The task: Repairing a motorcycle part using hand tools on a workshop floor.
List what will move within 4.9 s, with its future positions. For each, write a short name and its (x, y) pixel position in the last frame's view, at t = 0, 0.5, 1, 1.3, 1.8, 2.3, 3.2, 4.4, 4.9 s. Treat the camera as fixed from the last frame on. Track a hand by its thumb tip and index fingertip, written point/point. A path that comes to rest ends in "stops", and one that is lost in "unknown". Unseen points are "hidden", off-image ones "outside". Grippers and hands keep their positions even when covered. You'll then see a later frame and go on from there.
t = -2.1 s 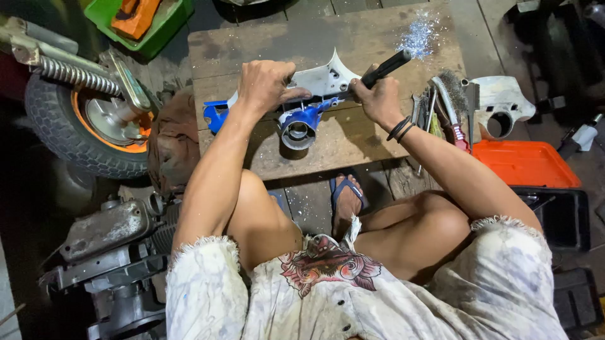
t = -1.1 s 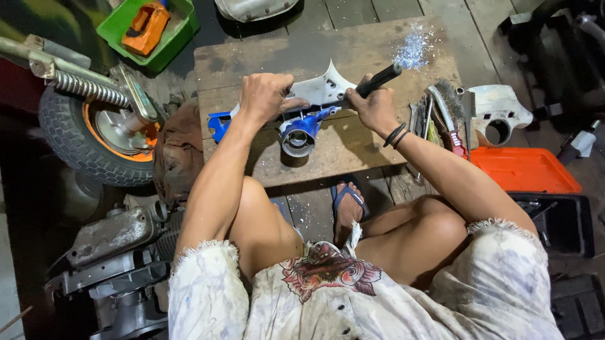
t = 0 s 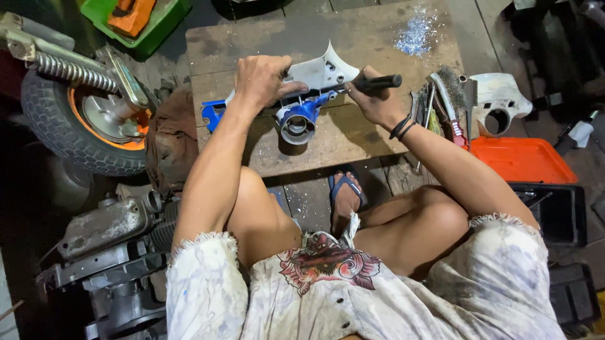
white and blue handlebar housing: (299, 93) (298, 95) (293, 93) (290, 88) (291, 83) (292, 81) (292, 79) (286, 84) (288, 83)
black-handled metal file: (372, 84) (366, 89) (366, 87) (365, 80) (360, 87) (377, 78) (383, 81) (368, 83) (377, 87)
left hand: (306, 88)/(275, 75) (307, 89)/(277, 75) (285, 64)/(284, 65) (273, 65)/(281, 55) (278, 73)/(279, 46) (278, 70)/(281, 45) (276, 66)/(276, 49) (224, 106)/(210, 85) (231, 114)/(217, 87)
right hand: (346, 85)/(360, 89) (342, 88)/(351, 90) (346, 87)/(352, 87) (345, 85)/(351, 83) (344, 91)/(347, 83) (356, 78)/(363, 75) (365, 80)/(368, 76) (358, 87)/(361, 81) (364, 89)/(368, 85)

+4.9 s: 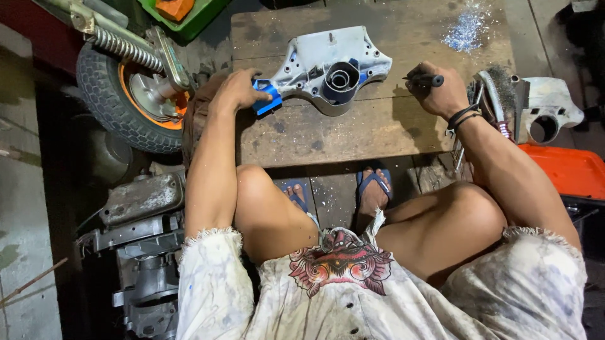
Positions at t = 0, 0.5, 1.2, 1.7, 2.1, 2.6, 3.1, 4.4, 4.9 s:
left hand: (271, 99)/(258, 71) (279, 97)/(267, 69) (300, 95)/(304, 81) (296, 86)/(298, 83) (301, 92)/(304, 79) (300, 85)/(296, 76) (301, 87)/(296, 76) (293, 102)/(287, 57) (285, 102)/(275, 71)

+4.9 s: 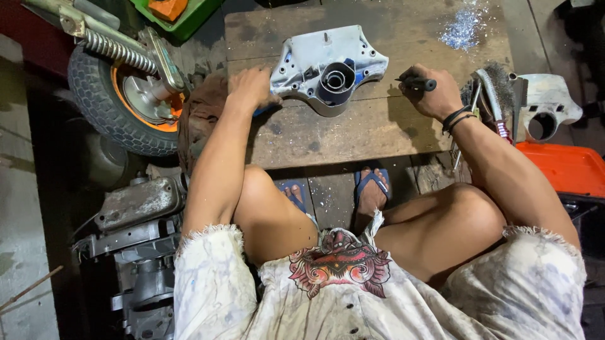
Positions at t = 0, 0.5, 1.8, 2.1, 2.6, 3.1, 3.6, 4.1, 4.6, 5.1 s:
white and blue handlebar housing: (327, 71) (327, 72) (325, 77) (321, 77) (307, 14) (301, 40) (302, 46) (297, 62) (297, 65) (300, 70)
black-handled metal file: (416, 84) (416, 85) (368, 86) (382, 77) (419, 59) (407, 70) (398, 70) (406, 55) (399, 54) (399, 44)
left hand: (281, 104)/(270, 72) (279, 109)/(266, 75) (329, 54)/(308, 44) (320, 56)/(304, 51) outside/(278, 7) (290, 36)/(270, 39) (295, 45)/(274, 47) (285, 65)/(278, 73) (308, 105)/(304, 106) (311, 58)/(308, 11)
right hand: (403, 84)/(405, 79) (403, 84)/(405, 79) (351, 93)/(354, 67) (366, 83)/(372, 61) (403, 56)/(407, 46) (394, 73)/(399, 55) (401, 74)/(393, 57) (392, 49)/(397, 47) (382, 53)/(384, 46) (385, 38)/(381, 35)

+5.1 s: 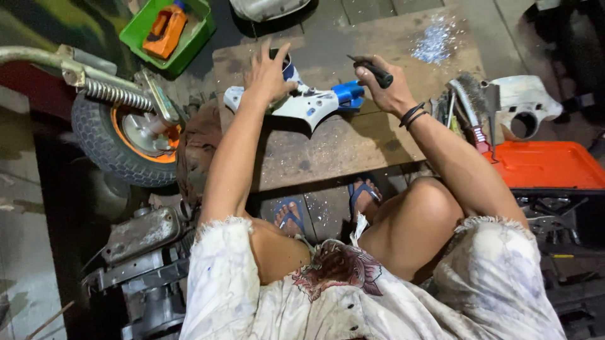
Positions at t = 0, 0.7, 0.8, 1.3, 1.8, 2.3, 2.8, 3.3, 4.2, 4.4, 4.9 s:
white and blue handlebar housing: (286, 97) (286, 105) (285, 107) (285, 109) (285, 110) (286, 111) (287, 111) (288, 110) (287, 109) (287, 109) (299, 110)
black-handled metal file: (372, 70) (372, 56) (372, 53) (373, 39) (374, 55) (388, 65) (399, 84) (402, 91) (407, 92) (406, 96) (390, 100)
left hand: (295, 87)/(288, 46) (288, 97)/(279, 62) (286, 100)/(277, 66) (276, 107)/(274, 68) (273, 110)/(273, 74) (276, 110)/(272, 76) (273, 111)/(275, 74) (269, 112)/(275, 77) (274, 112)/(275, 74) (271, 110)/(274, 71) (297, 102)/(290, 71)
right hand: (359, 67)/(356, 62) (356, 71)/(368, 39) (358, 66)/(365, 37) (370, 53)/(373, 23) (373, 67)/(378, 33) (385, 62)/(383, 37) (395, 55)/(381, 44) (401, 56)/(388, 42) (404, 61)/(402, 41) (392, 77)/(395, 51) (379, 75)/(373, 72)

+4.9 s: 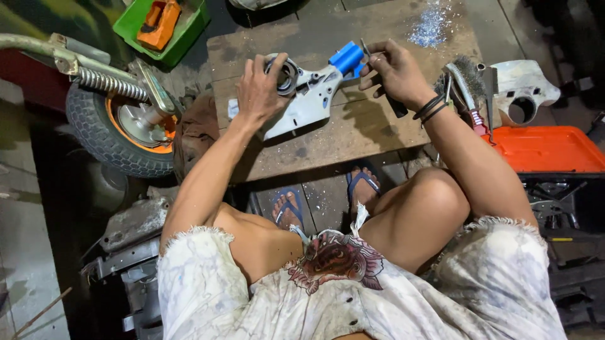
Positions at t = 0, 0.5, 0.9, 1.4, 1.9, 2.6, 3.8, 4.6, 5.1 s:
black-handled metal file: (383, 81) (377, 101) (371, 109) (364, 109) (362, 115) (359, 113) (359, 110) (358, 108) (353, 107)
left hand: (292, 88)/(283, 54) (308, 88)/(293, 54) (311, 58)/(292, 62) (318, 84)/(307, 77) stops
right hand: (371, 56)/(366, 54) (360, 86)/(354, 80) (356, 108)/(350, 104) (344, 109)/(343, 103) (347, 111)/(338, 108) (357, 110)/(368, 113) (350, 105)/(339, 106) (347, 103)/(360, 106) (353, 99)/(358, 106)

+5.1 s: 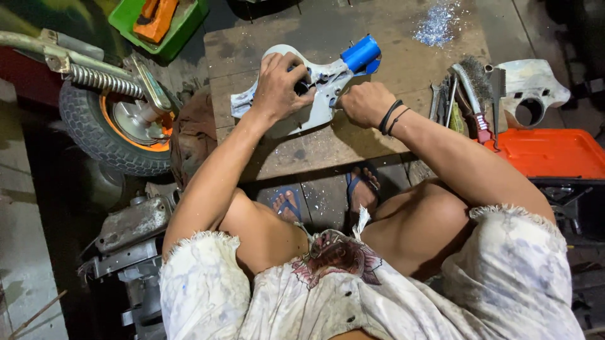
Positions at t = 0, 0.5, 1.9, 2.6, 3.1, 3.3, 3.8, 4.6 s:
black-handled metal file: (353, 110) (367, 112) (357, 112) (354, 111) (354, 109) (353, 110) (377, 102) (374, 109)
right hand: (352, 102)/(357, 108) (358, 107)/(368, 109) (346, 111)/(351, 112) (350, 107)/(338, 108) (353, 104)/(354, 109) (350, 107)/(346, 110) (365, 101)/(352, 91) (340, 106)/(346, 101)

